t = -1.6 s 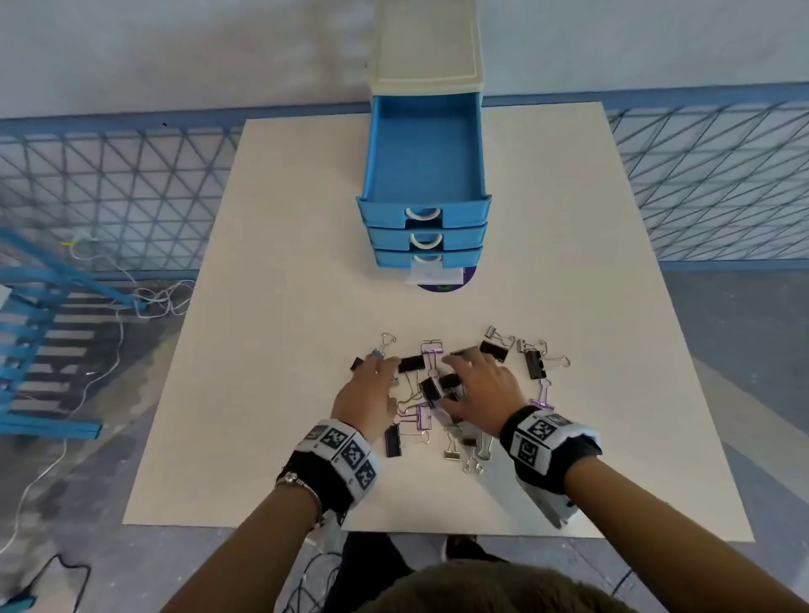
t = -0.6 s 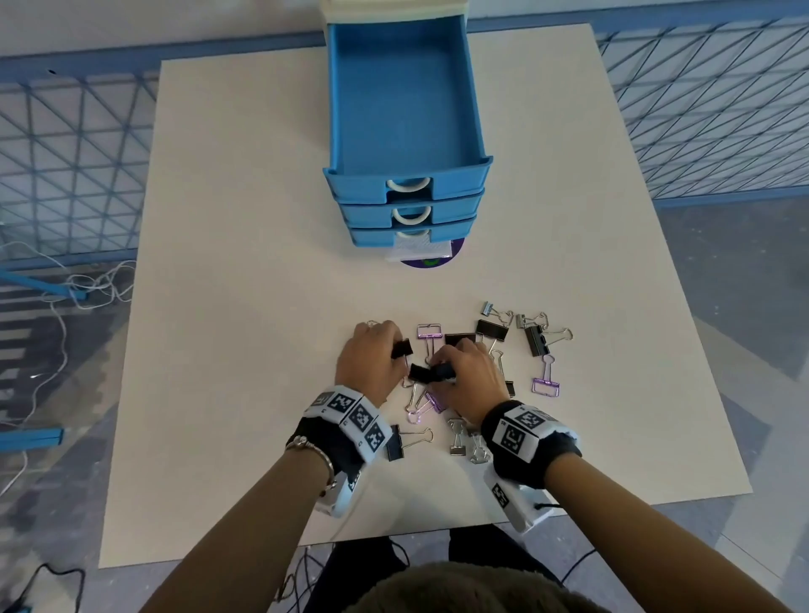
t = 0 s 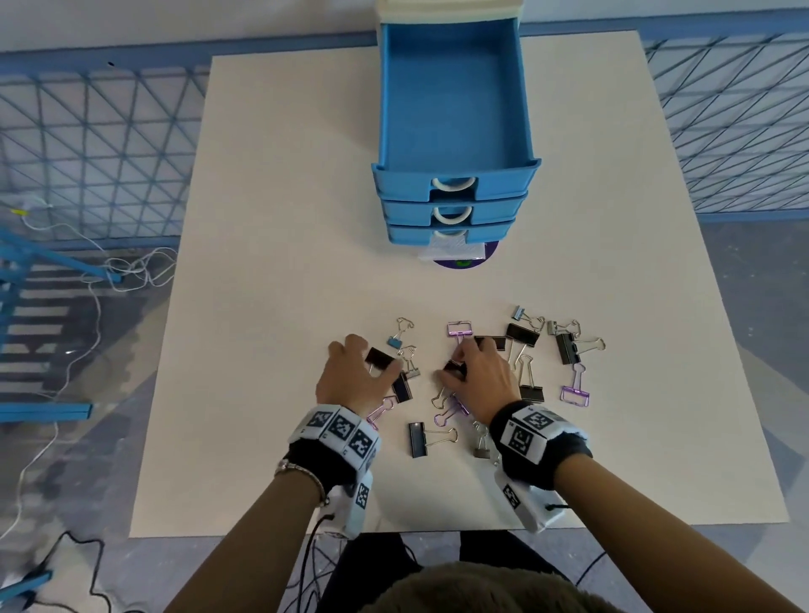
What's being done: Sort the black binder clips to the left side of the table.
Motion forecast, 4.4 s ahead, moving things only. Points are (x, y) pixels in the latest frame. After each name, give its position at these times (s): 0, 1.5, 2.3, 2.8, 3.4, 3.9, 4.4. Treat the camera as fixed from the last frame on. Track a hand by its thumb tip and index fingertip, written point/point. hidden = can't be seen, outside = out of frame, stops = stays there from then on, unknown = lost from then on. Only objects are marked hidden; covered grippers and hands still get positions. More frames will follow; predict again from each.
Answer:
bunch of black binder clips: (382, 361) (283, 336) (269, 344) stops
black binder clip: (522, 335) (522, 335) (516, 333) (555, 324) hidden hidden hidden
black binder clip: (569, 348) (569, 348) hidden hidden (569, 347) (572, 349) (591, 357)
left hand: (398, 358)/(367, 347) (294, 372)/(282, 336) (493, 352)/(490, 326) (499, 347)/(495, 330) (545, 417)/(510, 389) (537, 413)/(493, 398) (536, 401)/(514, 387)
right hand: (438, 371)/(458, 359) (344, 334)/(347, 318) (519, 345)/(514, 323) (550, 332)/(543, 305) (554, 352)/(582, 340) (567, 354)/(577, 340) (576, 360)/(581, 345)

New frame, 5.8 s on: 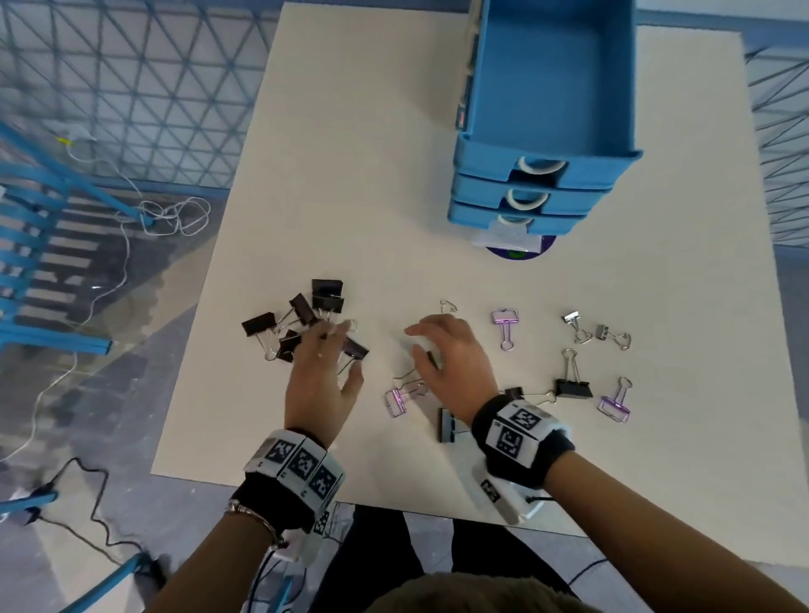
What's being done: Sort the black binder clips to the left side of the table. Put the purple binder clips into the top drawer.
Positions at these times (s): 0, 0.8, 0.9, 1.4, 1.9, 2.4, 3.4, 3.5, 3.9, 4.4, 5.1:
purple binder clip: (506, 325) (506, 325) (506, 325) (506, 325) (506, 325) (506, 325) (506, 325) (506, 325) (506, 325) (505, 311) (602, 414)
purple binder clip: (616, 402) (616, 402) (616, 402) (616, 402) (616, 402) (616, 402) (616, 402) (616, 402) (616, 402) (616, 402) (674, 439)
purple binder clip: (501, 412) (501, 412) (501, 412) (501, 412) (501, 412) (501, 412) (492, 410) (491, 410) (534, 388) (625, 399) (671, 419)
purple binder clip: (401, 399) (401, 399) (401, 399) (401, 399) (401, 399) (407, 396) (418, 391) (421, 392) (465, 379) hidden hidden
black binder clip: (573, 387) (573, 387) (573, 387) (576, 390) (567, 373) (374, 348) (364, 337) stops
black binder clip: (446, 425) (446, 425) (446, 425) (445, 427) (449, 425) (325, 380) (363, 384) stops
black binder clip: hidden (440, 368) (441, 367) hidden hidden hidden (312, 415) stops
black binder clip: (516, 396) (530, 393) (564, 385) (590, 400) (581, 390) (381, 356) hidden hidden hidden hidden hidden
left hand: (355, 363)/(350, 325) (449, 379)/(444, 351) (452, 380)/(453, 352) (457, 469)/(457, 418) (471, 436)/(458, 410) (339, 377)/(323, 363) (410, 430)/(422, 395) (408, 430)/(423, 395) (460, 403)/(471, 373) (509, 332)/(522, 302) (593, 412)/(612, 400)
right hand: (417, 349)/(406, 333) (532, 406)/(519, 381) (571, 395)/(547, 375) (552, 401)/(588, 374) (558, 384)/(575, 369) (364, 348)/(375, 335) (500, 423)/(483, 389) (504, 421)/(486, 393) (530, 403)/(525, 370) (614, 418)/(620, 392) (665, 433)/(668, 410)

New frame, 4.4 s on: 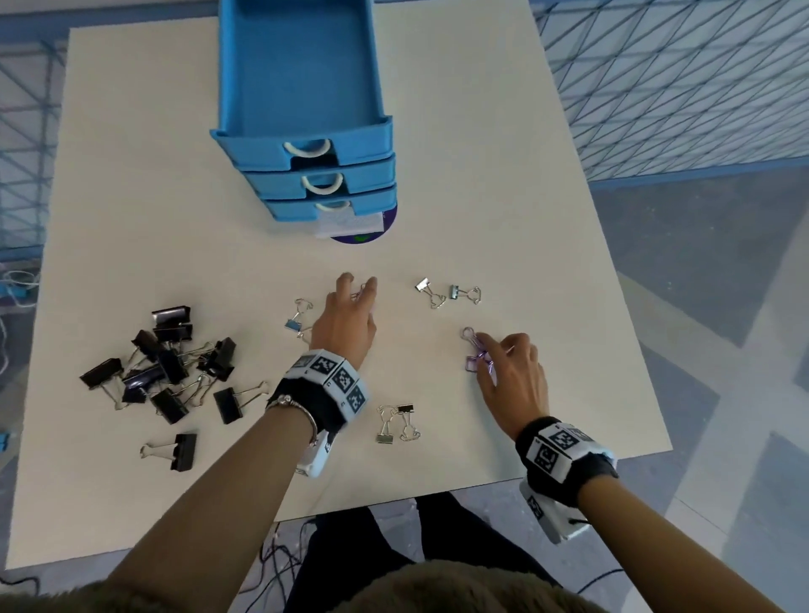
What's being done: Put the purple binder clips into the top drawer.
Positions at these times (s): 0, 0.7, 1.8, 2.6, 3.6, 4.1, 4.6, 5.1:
purple binder clip: (358, 294) (467, 367) (490, 355) (490, 355) (493, 357) (495, 358) (492, 357) (500, 353)
purple binder clip: (474, 364) (528, 372) (533, 368) (533, 368) (531, 369) (530, 369) (542, 373) (536, 374)
purple binder clip: (479, 348) (524, 354) (536, 343) (536, 343) (536, 343) (534, 350) (543, 356) (536, 358)
purple binder clip: hidden hidden (478, 364) (478, 364) (485, 368) (488, 363) (486, 360) (492, 354)
small silver binder clip: (429, 291) (429, 291) (399, 294) (378, 348) stops
small silver binder clip: (463, 293) (463, 293) (437, 298) (403, 336) stops
small silver binder clip: (297, 317) (297, 317) (311, 316) (360, 344) stops
small silver binder clip: (311, 346) (311, 346) (310, 333) (354, 378) stops
small silver binder clip: (384, 428) (384, 428) (384, 428) (392, 423) (377, 404) (369, 395) stops
small silver binder clip: (407, 418) (407, 418) (407, 418) (408, 419) (395, 396) (388, 384) stops
left hand: (364, 314)/(371, 281) (456, 367)/(472, 351) (312, 356)/(323, 316) (377, 447)/(399, 433) (410, 417)/(421, 384) (496, 372)/(487, 342) (487, 366)/(485, 334) (490, 355)/(485, 339)
right hand: (477, 368)/(479, 343) (523, 369)/(524, 347) (408, 343)/(405, 310) (429, 450)/(421, 430) (482, 375)/(473, 359) (527, 358)/(532, 336) (537, 366)/(548, 340) (534, 375)/(542, 360)

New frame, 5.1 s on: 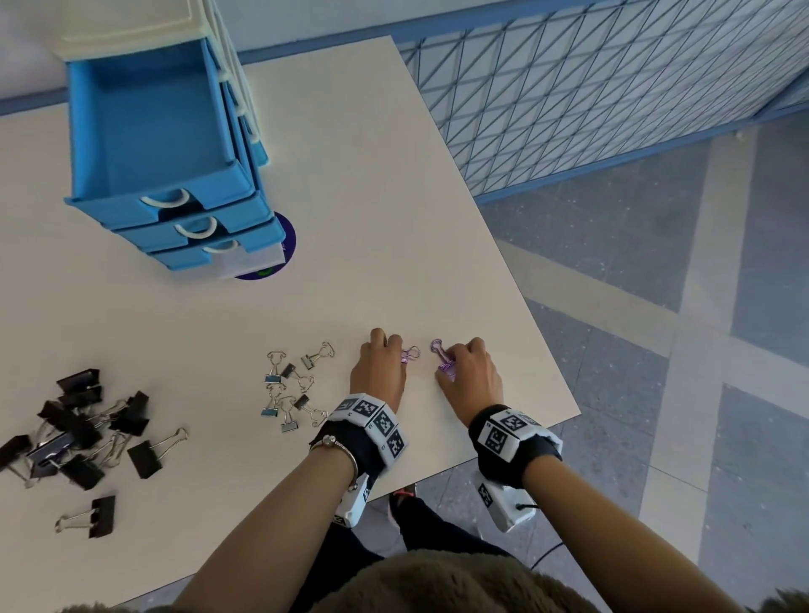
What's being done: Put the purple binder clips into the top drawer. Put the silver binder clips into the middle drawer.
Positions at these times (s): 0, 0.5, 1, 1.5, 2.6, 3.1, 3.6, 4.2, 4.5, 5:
blue top drawer: (152, 133) (152, 133) (152, 133) (152, 133) (153, 119) (164, 92) (172, 76) stops
purple binder clip: (408, 355) (375, 330) (132, 188) (131, 117) (131, 117) hidden hidden hidden hidden hidden
purple binder clip: (446, 368) (432, 322) (168, 96) (139, 92) (139, 92) hidden hidden hidden hidden hidden
purple binder clip: (441, 353) (413, 313) (138, 85) (117, 66) (117, 66) hidden hidden hidden hidden hidden
purple binder clip: (403, 358) (369, 337) (138, 207) hidden (89, 109) hidden hidden hidden hidden hidden
small silver binder clip: (316, 356) (316, 356) (316, 356) (316, 356) (316, 356) (316, 356) (316, 356) (316, 356) (309, 366) (336, 367)
left hand: (399, 358)/(394, 345) (377, 337)/(380, 316) (145, 193)/(137, 167) (102, 91)/(88, 74) (269, 494)/(257, 458) (270, 484)/(252, 459) (273, 485)/(255, 451) (261, 465)/(252, 434) (274, 446)/(276, 404) (267, 422)/(271, 402)
right hand: (442, 369)/(449, 354) (410, 329)/(413, 316) (151, 106)/(141, 79) (232, 150)/(223, 130) (195, 154)/(203, 109) (189, 94)/(189, 8) (189, 49)/outside (313, 309)/(303, 289) (324, 376)/(299, 359) (339, 381)/(328, 373)

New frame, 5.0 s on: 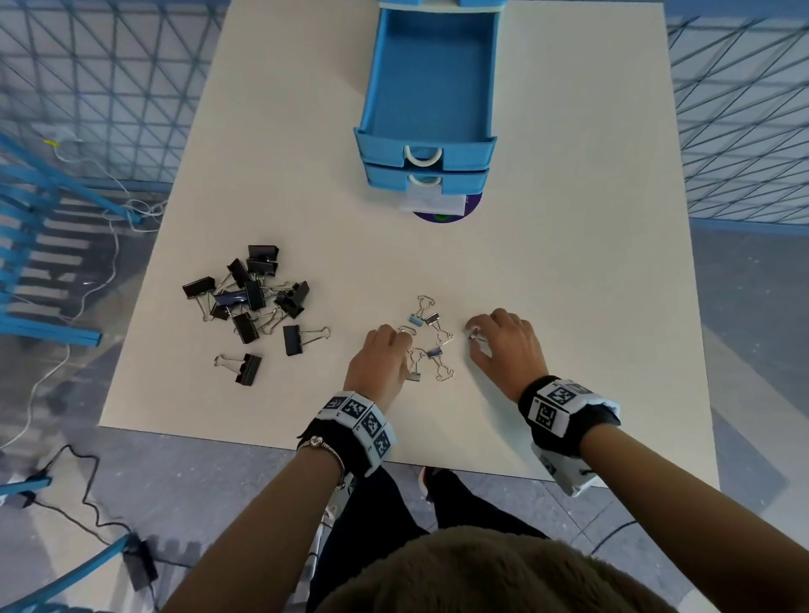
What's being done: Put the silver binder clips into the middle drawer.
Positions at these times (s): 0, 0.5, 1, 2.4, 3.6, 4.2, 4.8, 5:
small silver binder clip: (435, 324) (435, 324) (435, 324) (437, 324) (475, 218) (453, 89) stops
small silver binder clip: (477, 335) (435, 358) (459, 362) (457, 92) (457, 92) (457, 92) (459, 85) (460, 81)
small silver binder clip: (406, 334) (410, 347) (413, 360) (394, 92) stops
small silver binder clip: (415, 369) (417, 374) (408, 365) (414, 112) stops
small silver binder clip: (437, 360) (431, 362) (455, 358) (430, 105) (430, 105) (430, 105) (432, 100) (432, 95)
left hand: (399, 357)/(406, 341) (425, 379)/(420, 352) (401, 370)/(414, 358) (410, 327)/(429, 292) (431, 213)/(427, 187) (414, 256)/(422, 229) (409, 369)/(400, 316) (411, 370)/(401, 314)
right hand: (478, 350)/(471, 338) (431, 365)/(433, 353) (452, 363)/(442, 357) (430, 334)/(437, 306) (451, 219)/(453, 208) (464, 164)/(487, 119) (458, 156)/(492, 117) (456, 150)/(490, 111)

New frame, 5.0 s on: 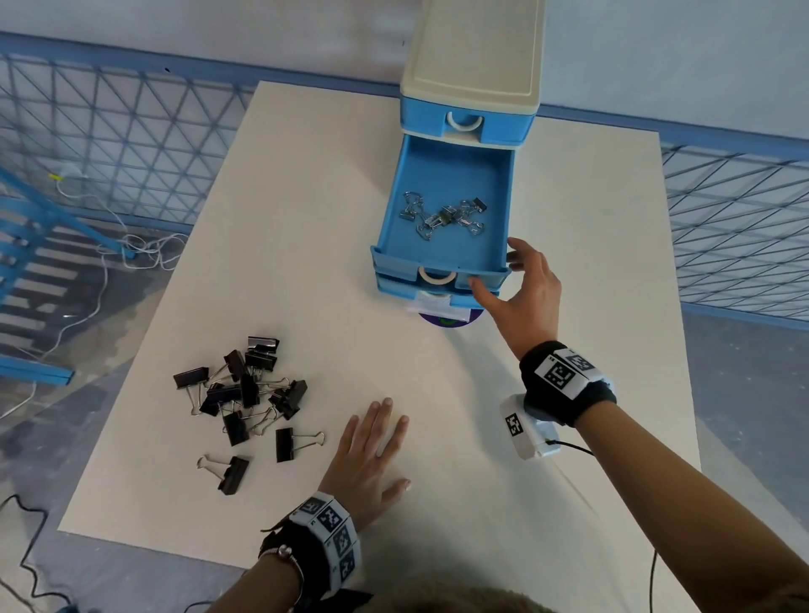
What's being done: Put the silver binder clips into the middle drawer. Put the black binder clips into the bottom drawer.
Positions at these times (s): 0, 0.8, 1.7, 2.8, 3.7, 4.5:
blue middle drawer: (450, 211) (452, 193) (461, 158) (451, 157) stops
black binder clip: (287, 444) (287, 444) (287, 444) (287, 444) (342, 427) (424, 255)
black binder clip: (231, 475) (231, 475) (231, 475) (212, 463) (324, 446) (398, 245)
small silver binder clip: (468, 222) (469, 186) hidden hidden hidden hidden
small silver binder clip: (475, 206) (477, 172) hidden hidden hidden hidden
small silver binder clip: (411, 207) (418, 174) hidden hidden hidden hidden
small silver binder clip: (430, 225) (432, 193) hidden hidden hidden hidden
small silver binder clip: (447, 216) (451, 180) hidden hidden hidden hidden
left hand: (406, 486)/(399, 420) (410, 484)/(399, 417) (416, 486)/(400, 418) (260, 500)/(257, 448) (321, 461)/(329, 436) (296, 377)/(311, 361)
right hand: (469, 280)/(505, 245) (478, 235)/(531, 194) (492, 153)/(533, 137) (291, 418)/(287, 398) (336, 435)/(330, 416) (326, 366)/(327, 343)

